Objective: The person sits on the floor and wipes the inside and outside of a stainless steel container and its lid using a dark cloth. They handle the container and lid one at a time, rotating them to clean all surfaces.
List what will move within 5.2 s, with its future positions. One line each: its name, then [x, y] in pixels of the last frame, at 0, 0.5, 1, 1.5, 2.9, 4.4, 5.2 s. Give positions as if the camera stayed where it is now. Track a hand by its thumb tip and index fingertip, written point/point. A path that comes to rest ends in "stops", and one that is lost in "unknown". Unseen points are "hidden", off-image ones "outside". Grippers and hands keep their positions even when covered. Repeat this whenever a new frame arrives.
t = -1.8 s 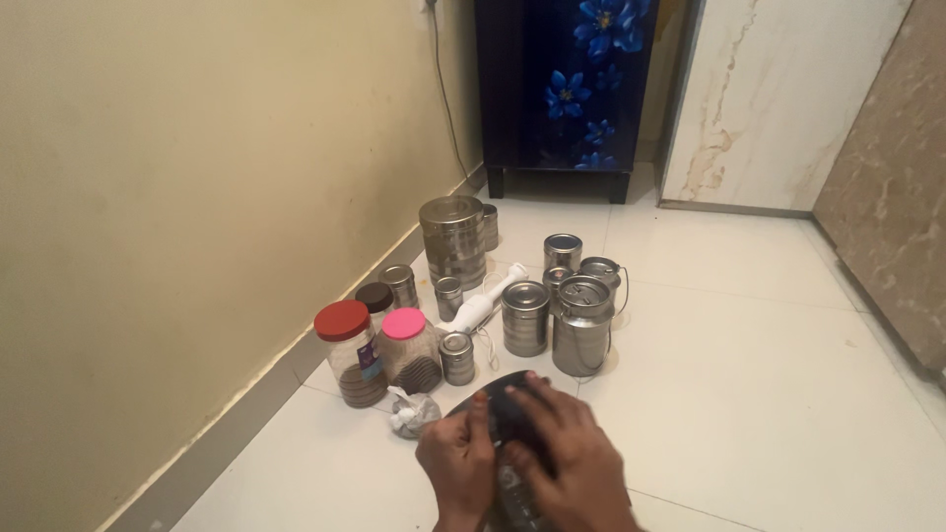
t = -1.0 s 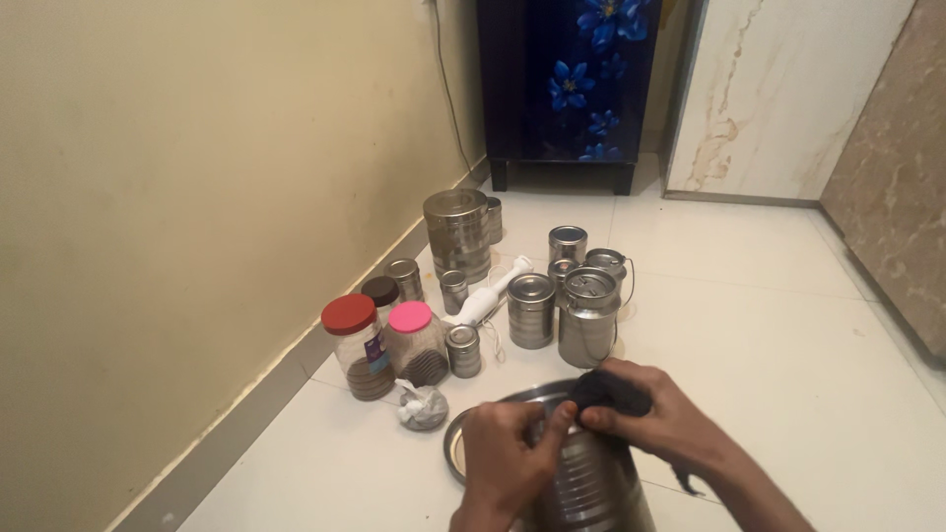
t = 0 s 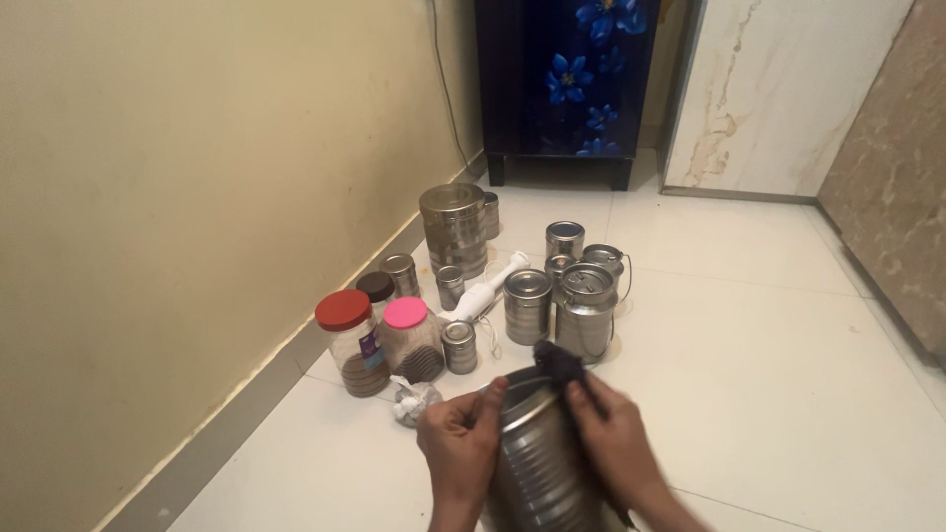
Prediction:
large ribbed steel container: [541, 463] [543, 443] [502, 464] [535, 453] [488, 400] [532, 453] [536, 457]
dark cloth: [565, 369] [581, 373] [535, 407] [576, 393] [543, 386] [556, 394] [563, 385]
left hand: [497, 380]/[486, 436] [412, 374]/[434, 415] [441, 371]/[451, 423] [438, 370]/[432, 424] [404, 390]/[427, 409] [468, 381]/[473, 436] [478, 383]/[479, 437]
right hand: [570, 386]/[559, 371] [593, 393]/[570, 390] [501, 462]/[480, 385] [580, 398]/[566, 386] [551, 418]/[537, 371] [569, 413]/[574, 386] [571, 401]/[567, 372]

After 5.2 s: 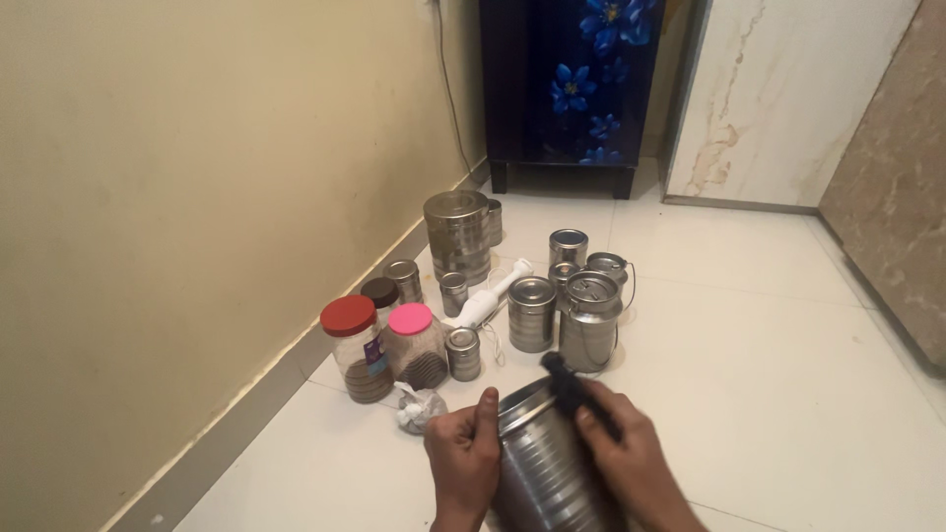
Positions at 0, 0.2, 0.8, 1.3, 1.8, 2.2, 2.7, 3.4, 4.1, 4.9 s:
large ribbed steel container: [547, 467] [521, 484] [557, 470] [533, 480] [553, 461] [538, 464] [546, 474] [523, 468] [524, 466] [563, 474]
dark cloth: [573, 395] [531, 409] [625, 433] [550, 422] [580, 379] [642, 408] [575, 412] [553, 412] [566, 414] [648, 455]
left hand: [490, 392]/[490, 446] [494, 389]/[500, 427] [480, 386]/[470, 438] [515, 399]/[509, 432] [493, 390]/[489, 449] [451, 389]/[453, 445] [462, 397]/[469, 452] [467, 388]/[464, 452] [470, 385]/[464, 446] [523, 405]/[509, 434]
right hand: [581, 411]/[577, 382] [537, 446]/[538, 396] [617, 404]/[581, 393] [540, 437]/[555, 400] [598, 403]/[577, 386] [654, 368]/[658, 339] [593, 390]/[580, 359] [556, 429]/[551, 388] [550, 427]/[552, 382] [614, 417]/[605, 414]

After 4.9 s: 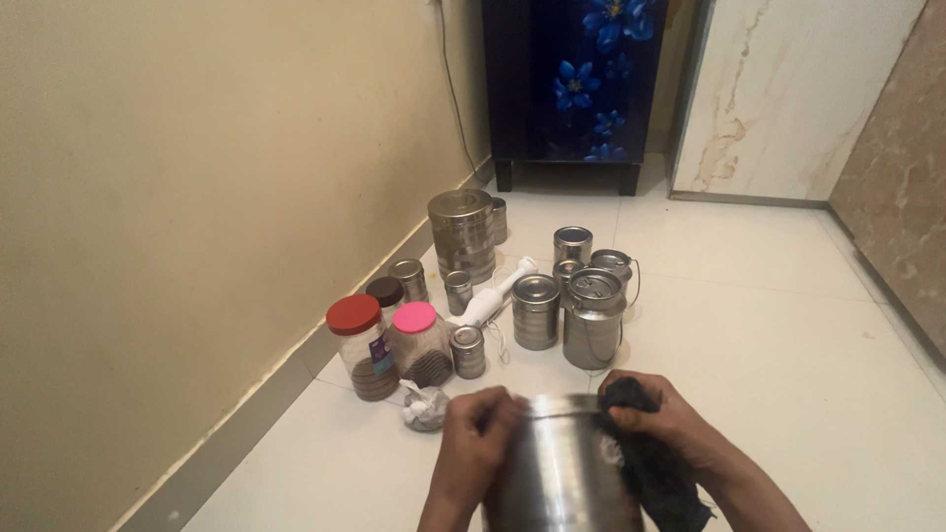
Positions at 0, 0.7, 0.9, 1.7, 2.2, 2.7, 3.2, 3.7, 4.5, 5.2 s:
large ribbed steel container: [562, 470] [508, 462] [518, 470] [528, 463] [531, 440] [553, 443] [502, 427] [508, 429] [520, 440] [547, 472]
dark cloth: [647, 451] [518, 433] [533, 419] [557, 420] [593, 404] [597, 404] [518, 423] [576, 397] [612, 445] [605, 446]
left hand: [521, 401]/[509, 430] [485, 387]/[467, 445] [494, 387]/[480, 443] [491, 386]/[487, 445] [404, 389]/[427, 425] [476, 380]/[474, 421] [428, 391]/[439, 428] [419, 407]/[435, 417] [421, 396]/[446, 408] [504, 422]/[497, 450]
right hand: [613, 413]/[604, 409] [508, 476]/[507, 415] [539, 449]/[536, 398] [549, 435]/[552, 385] [601, 412]/[577, 408] [594, 409]/[586, 412] [519, 481]/[495, 438] [575, 406]/[579, 367] [599, 404]/[587, 404] [592, 391]/[555, 409]

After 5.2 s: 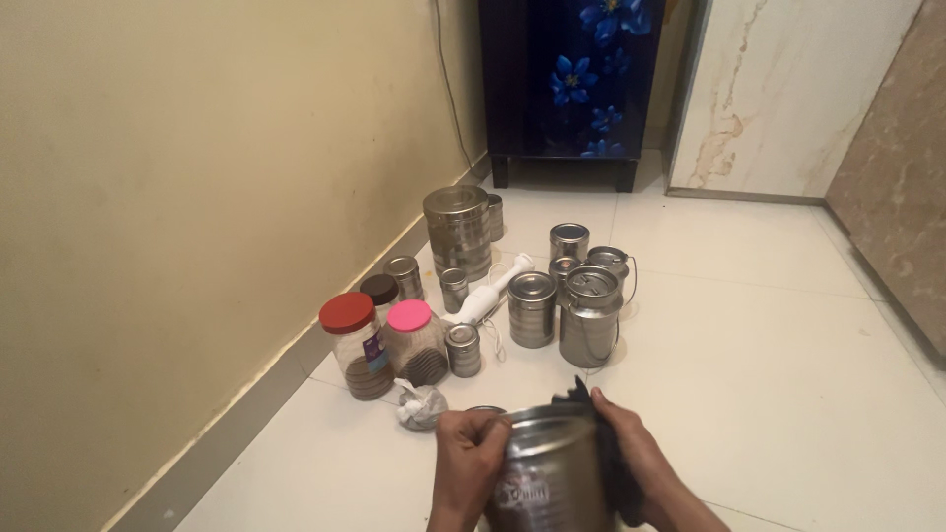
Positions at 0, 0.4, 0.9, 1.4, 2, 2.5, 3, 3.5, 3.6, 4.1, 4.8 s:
large ribbed steel container: [547, 473] [556, 473] [548, 436] [552, 433] [559, 482] [615, 480] [593, 443] [610, 447] [610, 446] [608, 444] [604, 437]
dark cloth: [606, 446] [624, 438] [633, 403] [597, 442] [560, 482] [622, 463] hidden hidden hidden hidden [643, 445]
left hand: [504, 423]/[497, 452] [499, 415]/[495, 399] [495, 419]/[493, 382] [499, 413]/[508, 384] [524, 440]/[552, 407] [600, 444]/[635, 424] [592, 415]/[621, 395] [603, 412]/[634, 396] [607, 412]/[640, 398] [605, 417]/[635, 397] [593, 399]/[619, 381]
right hand: [592, 391]/[555, 409] [606, 429]/[591, 417] [604, 397]/[607, 386] [528, 500]/[521, 480] [594, 501]/[558, 466] outside/[606, 497] [588, 438]/[592, 422] [585, 477]/[576, 466] [592, 468]/[584, 456] [563, 467]/[556, 461] [662, 492]/[634, 476]

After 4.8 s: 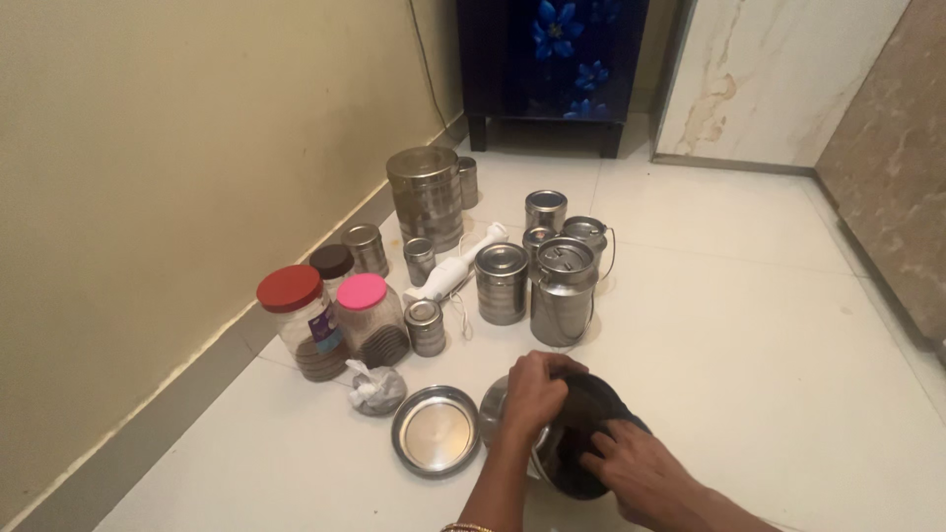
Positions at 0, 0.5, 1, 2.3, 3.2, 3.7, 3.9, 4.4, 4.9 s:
large ribbed steel container: [562, 429] [559, 422] [560, 423] [592, 442] [592, 429] [509, 426] [473, 430] [459, 436] [460, 431]
dark cloth: [603, 436] [584, 398] [563, 462] [572, 469] [595, 459] hidden hidden hidden hidden
left hand: [551, 388]/[581, 367] [545, 375]/[569, 358] [546, 378]/[577, 363] [581, 406]/[614, 392] [591, 396]/[577, 369] [406, 443]/[450, 418] [401, 460]/[448, 418] [383, 446]/[430, 420] [386, 446]/[433, 422]
right hand: [620, 487]/[592, 469] [617, 446]/[591, 436] [572, 517]/[544, 465] [580, 489]/[574, 483] [609, 498]/[576, 469] [530, 423]/[529, 403] [510, 413]/[506, 401] [486, 476]/[496, 440] [453, 466]/[457, 444]

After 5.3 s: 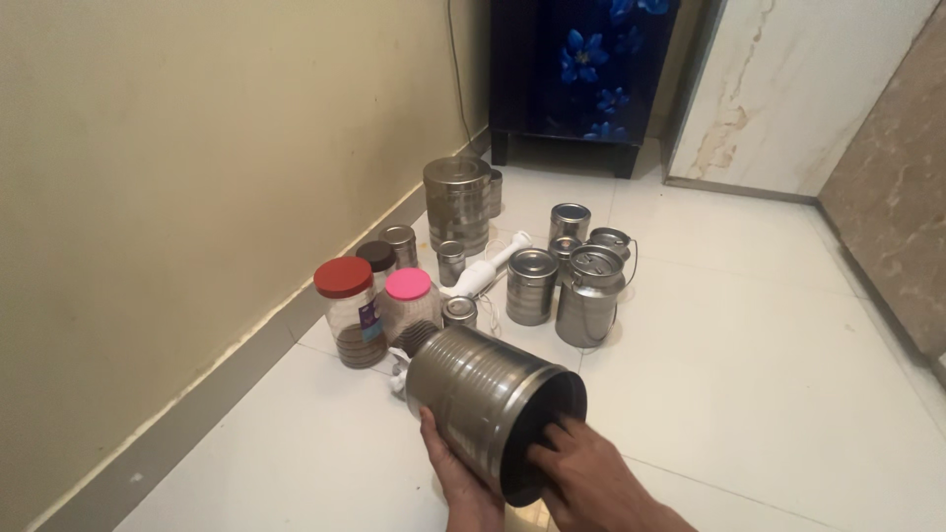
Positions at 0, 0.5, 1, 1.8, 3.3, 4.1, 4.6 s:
large ribbed steel container: [492, 411] [505, 410] [515, 389] [564, 450] [503, 460] [521, 464] [511, 461]
dark cloth: [532, 451] [540, 453] [566, 433] [627, 454] [514, 428] [508, 411] [571, 418]
left hand: [423, 412]/[462, 391] [434, 402]/[473, 388] [468, 418]/[510, 396] [528, 368]/[510, 345] [466, 398]/[478, 428] [457, 393]/[471, 435] [433, 386]/[432, 434]
right hand: [548, 491]/[532, 458] [563, 492]/[537, 475] [553, 398]/[550, 387] [598, 434]/[603, 435] [506, 469]/[494, 417] [504, 457]/[479, 406] [559, 399]/[531, 378]

